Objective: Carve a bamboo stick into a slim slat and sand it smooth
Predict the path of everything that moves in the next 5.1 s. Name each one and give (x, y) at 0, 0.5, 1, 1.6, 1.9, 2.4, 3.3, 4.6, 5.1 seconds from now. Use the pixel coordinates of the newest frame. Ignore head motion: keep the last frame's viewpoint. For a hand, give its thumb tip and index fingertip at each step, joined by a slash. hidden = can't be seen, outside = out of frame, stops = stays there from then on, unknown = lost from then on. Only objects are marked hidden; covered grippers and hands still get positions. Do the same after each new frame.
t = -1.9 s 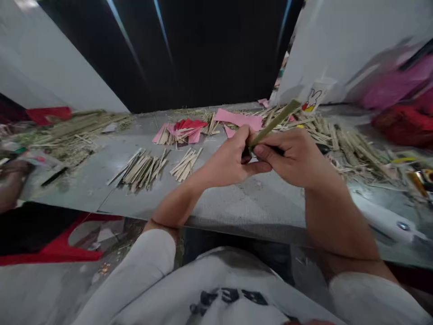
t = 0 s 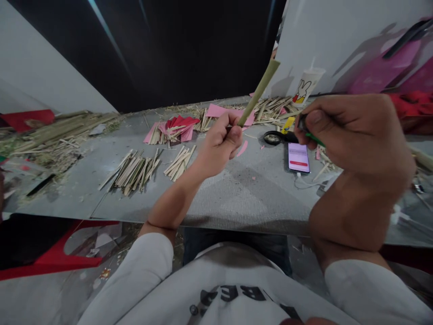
green bamboo strip: (257, 95) (261, 111) (262, 114) (258, 113) (258, 111) (256, 109) (250, 114) (252, 113) (251, 110)
green-handled knife: (311, 135) (263, 148) (249, 148) (246, 147) (244, 146) (244, 138) hidden (239, 139) (240, 137)
left hand: (249, 120)/(236, 132) (277, 166)/(243, 140) (272, 156)/(246, 143) (268, 153)/(241, 140) (266, 150)/(241, 141) (260, 141)/(240, 137) (236, 148)/(228, 140) (241, 144)/(232, 137) (239, 143)/(231, 135)
right hand: (296, 118)/(305, 140) (248, 141)/(262, 156) (237, 146)/(263, 160) (237, 144)/(262, 157) (238, 144)/(258, 157) (237, 135)/(255, 151) (232, 138)/(246, 153) (237, 135)/(249, 151) (234, 133)/(248, 150)

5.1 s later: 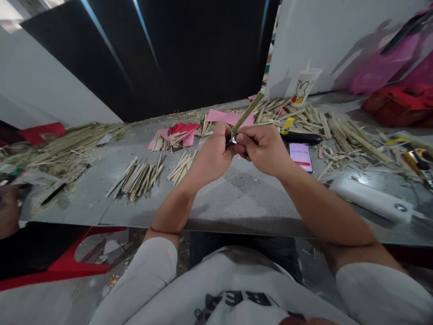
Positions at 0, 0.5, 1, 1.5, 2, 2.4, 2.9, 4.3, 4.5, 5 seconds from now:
green bamboo strip: (246, 115) (246, 113) (250, 116) (250, 116) (249, 117) (249, 116) (248, 118) (245, 114) (244, 113) (256, 120)
green-handled knife: (236, 141) (238, 141) (247, 149) (252, 154) (249, 153) (250, 155) (250, 157) (262, 145) (253, 150) (248, 152)
left hand: (237, 147)/(228, 139) (240, 145)/(231, 138) (238, 146)/(234, 140) (238, 146)/(232, 139) (237, 145)/(230, 139) (235, 142)/(228, 137) (236, 143)/(228, 138) (229, 139)/(229, 137) (232, 146)/(230, 138) (241, 149)/(232, 142)
right hand: (231, 138)/(245, 153) (233, 137)/(248, 152) (234, 138)/(249, 153) (233, 139)/(247, 153) (231, 139)/(246, 154) (235, 135)/(246, 150) (227, 136)/(244, 151) (239, 118)/(252, 140) (231, 136)/(250, 152) (235, 142)/(249, 155)

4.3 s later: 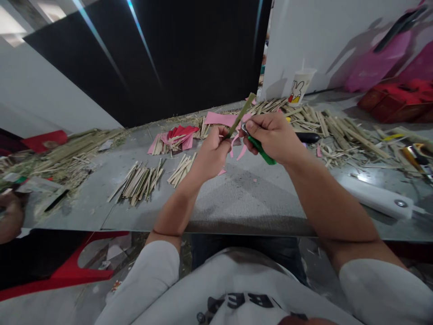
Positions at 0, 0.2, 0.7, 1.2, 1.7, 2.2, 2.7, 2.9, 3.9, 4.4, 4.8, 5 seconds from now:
green bamboo strip: (240, 116) (239, 116) (252, 122) (245, 120) (245, 121) (245, 119) (246, 119) (245, 120) (248, 118) stops
green-handled knife: (258, 146) (249, 152) (245, 153) (245, 153) (241, 152) (233, 141) (241, 151) (241, 150) (244, 154) (234, 145) (235, 143) (243, 152)
left hand: (226, 141)/(226, 139) (229, 148)/(227, 140) (238, 150)/(229, 145) (243, 147)/(226, 141) (236, 147)/(224, 140) (233, 146)/(223, 141) (236, 142)/(223, 140) (238, 144)/(224, 140) stops
right hand: (235, 121)/(248, 141) (228, 139)/(246, 154) (232, 144)/(245, 157) (230, 143)/(244, 156) (229, 140)/(242, 155) (233, 137)/(243, 153) (229, 138)/(244, 155) (231, 138)/(244, 153) (226, 140)/(246, 155) stops

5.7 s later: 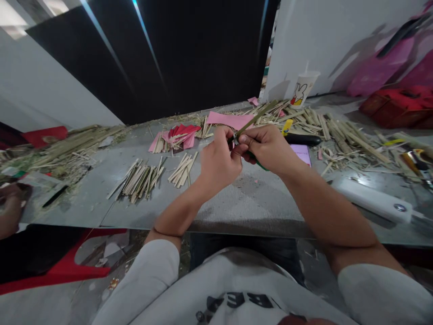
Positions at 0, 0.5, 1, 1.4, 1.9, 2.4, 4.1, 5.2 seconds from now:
green bamboo strip: (253, 121) (253, 121) (249, 119) (248, 119) (250, 117) (249, 122) (244, 101) (256, 109)
green-handled knife: (252, 155) (259, 156) (259, 150) (257, 151) (242, 148) (268, 141) hidden (261, 156)
left hand: (243, 144)/(231, 139) (251, 138)/(230, 139) (258, 146)/(232, 140) (259, 151)/(232, 143) (256, 152)/(236, 141) (255, 147)/(234, 143) (228, 129)/(227, 133) (251, 150)/(238, 144)
right hand: (231, 137)/(250, 153) (231, 130)/(251, 151) (234, 130)/(253, 149) (233, 131)/(251, 150) (230, 140)/(241, 154) (246, 117)/(258, 136) unknown

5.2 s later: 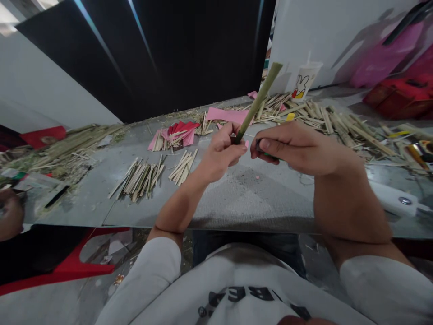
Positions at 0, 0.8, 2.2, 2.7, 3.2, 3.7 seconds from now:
green bamboo strip: (258, 102) (276, 125) (263, 110) stops
green-handled knife: (264, 152) (250, 152) (246, 149) (246, 147) stops
left hand: (253, 146)/(239, 140) (277, 167)/(249, 149) (268, 153)/(244, 145) (269, 150)/(242, 144) (266, 149)/(240, 142) (264, 145)/(239, 137)
right hand: (252, 145)/(263, 161) (252, 154)/(269, 166) (239, 147)/(261, 161) (237, 144)/(264, 159) stops

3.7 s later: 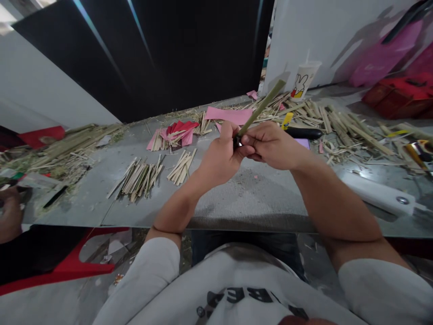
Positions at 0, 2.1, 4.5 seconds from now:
green bamboo strip: (260, 108) hidden (237, 133)
green-handled knife: (242, 145) (260, 149) hidden
right hand: (233, 142)/(255, 154) (235, 130)/(253, 148) unknown

